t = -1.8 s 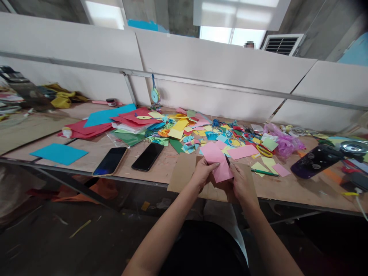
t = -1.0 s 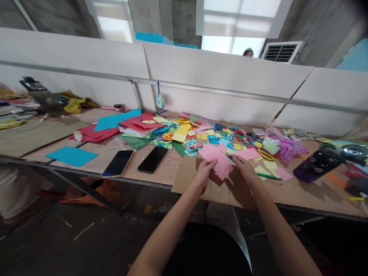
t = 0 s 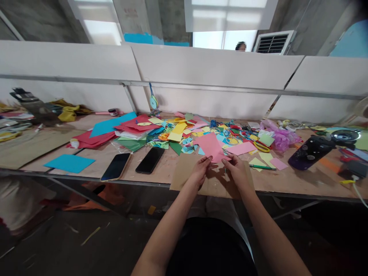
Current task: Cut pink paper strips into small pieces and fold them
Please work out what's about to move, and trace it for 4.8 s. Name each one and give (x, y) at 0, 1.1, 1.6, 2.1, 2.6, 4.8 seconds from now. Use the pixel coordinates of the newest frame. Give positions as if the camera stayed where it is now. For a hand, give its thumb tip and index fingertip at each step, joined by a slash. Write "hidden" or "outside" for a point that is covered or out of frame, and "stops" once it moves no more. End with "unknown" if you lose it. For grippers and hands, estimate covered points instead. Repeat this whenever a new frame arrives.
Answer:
pink paper sheet: (210, 147) (212, 153) (211, 152) (209, 151) (216, 150) (226, 167)
left hand: (214, 157)/(212, 157) (221, 162)/(218, 157) (220, 161)/(218, 158) (219, 160)/(216, 158) (220, 160)/(216, 158) (220, 161)/(217, 167)

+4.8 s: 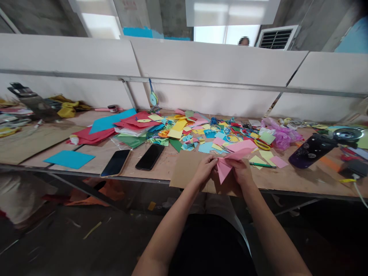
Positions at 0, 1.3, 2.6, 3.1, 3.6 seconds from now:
pink paper sheet: (226, 165) (225, 163) (229, 165) (228, 156) (232, 157)
right hand: (225, 159)/(225, 158) (231, 154)/(227, 150) (229, 156)/(231, 155) unknown

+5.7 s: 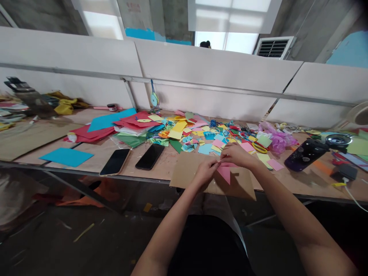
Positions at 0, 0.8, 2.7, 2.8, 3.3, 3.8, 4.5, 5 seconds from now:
pink paper sheet: (225, 170) (224, 153) (232, 164) (230, 162) (221, 151) (222, 150) (214, 148) (217, 149)
small metal scissors: hidden hidden hidden hidden (215, 148) (217, 149) (232, 154) (231, 155)
left hand: (220, 164)/(216, 170) (216, 156)/(214, 164) (219, 160)/(219, 166) (219, 161)/(218, 164) (218, 159)/(215, 157) (219, 160)/(215, 158) (212, 155)/(208, 154) (213, 156)/(209, 155)

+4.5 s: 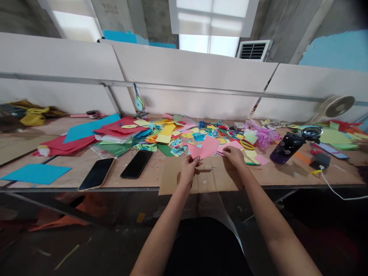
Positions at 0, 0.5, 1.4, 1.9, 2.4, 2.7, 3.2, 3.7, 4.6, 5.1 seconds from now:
pink paper sheet: (203, 149) (206, 150) (203, 150) (204, 150) (205, 151) (205, 150) (205, 150) (206, 151) (209, 153) (210, 154)
small metal scissors: (222, 153) (221, 154) (225, 151) (220, 160) (218, 160) (217, 159) stops
right hand: (223, 151)/(223, 151) (220, 156)/(219, 154) (225, 153)/(228, 152) (221, 158)/(217, 163) (219, 158)/(217, 165) (218, 159)/(216, 164) (218, 158)/(217, 165) (218, 158)/(217, 165) (217, 158)/(220, 167) (217, 158)/(221, 168)

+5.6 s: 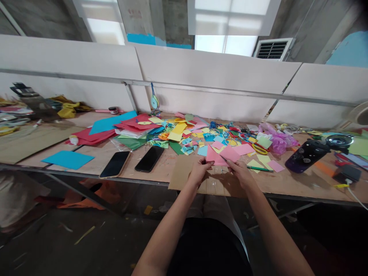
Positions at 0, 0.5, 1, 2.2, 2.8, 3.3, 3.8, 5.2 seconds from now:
pink paper sheet: (221, 156) (221, 156) (221, 157) (214, 160) (215, 156) (218, 159) (216, 155) (215, 154)
small metal scissors: (225, 159) (224, 160) (224, 160) (218, 151) (223, 151) (220, 153) (222, 154) (222, 164)
right hand: (227, 159)/(230, 170) (226, 159)/(230, 170) (227, 159)/(229, 169) (219, 163)/(215, 161) (221, 162)/(220, 153) (220, 160)/(220, 163) (225, 157)/(224, 152) (216, 164)/(217, 164)

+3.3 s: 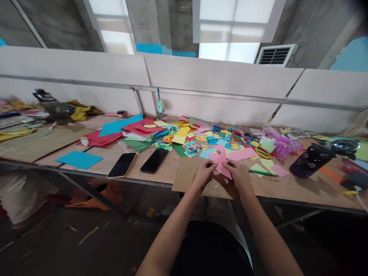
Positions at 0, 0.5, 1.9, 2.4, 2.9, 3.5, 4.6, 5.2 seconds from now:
small metal scissors: (223, 156) (225, 157) (225, 167) (226, 157) (226, 156) (226, 156) (221, 154) (221, 154)
right hand: (223, 163)/(223, 166) (228, 160)/(226, 155) (219, 167)/(220, 167) (224, 163)/(226, 165) (224, 163)/(227, 165) (222, 164)/(224, 164) stops

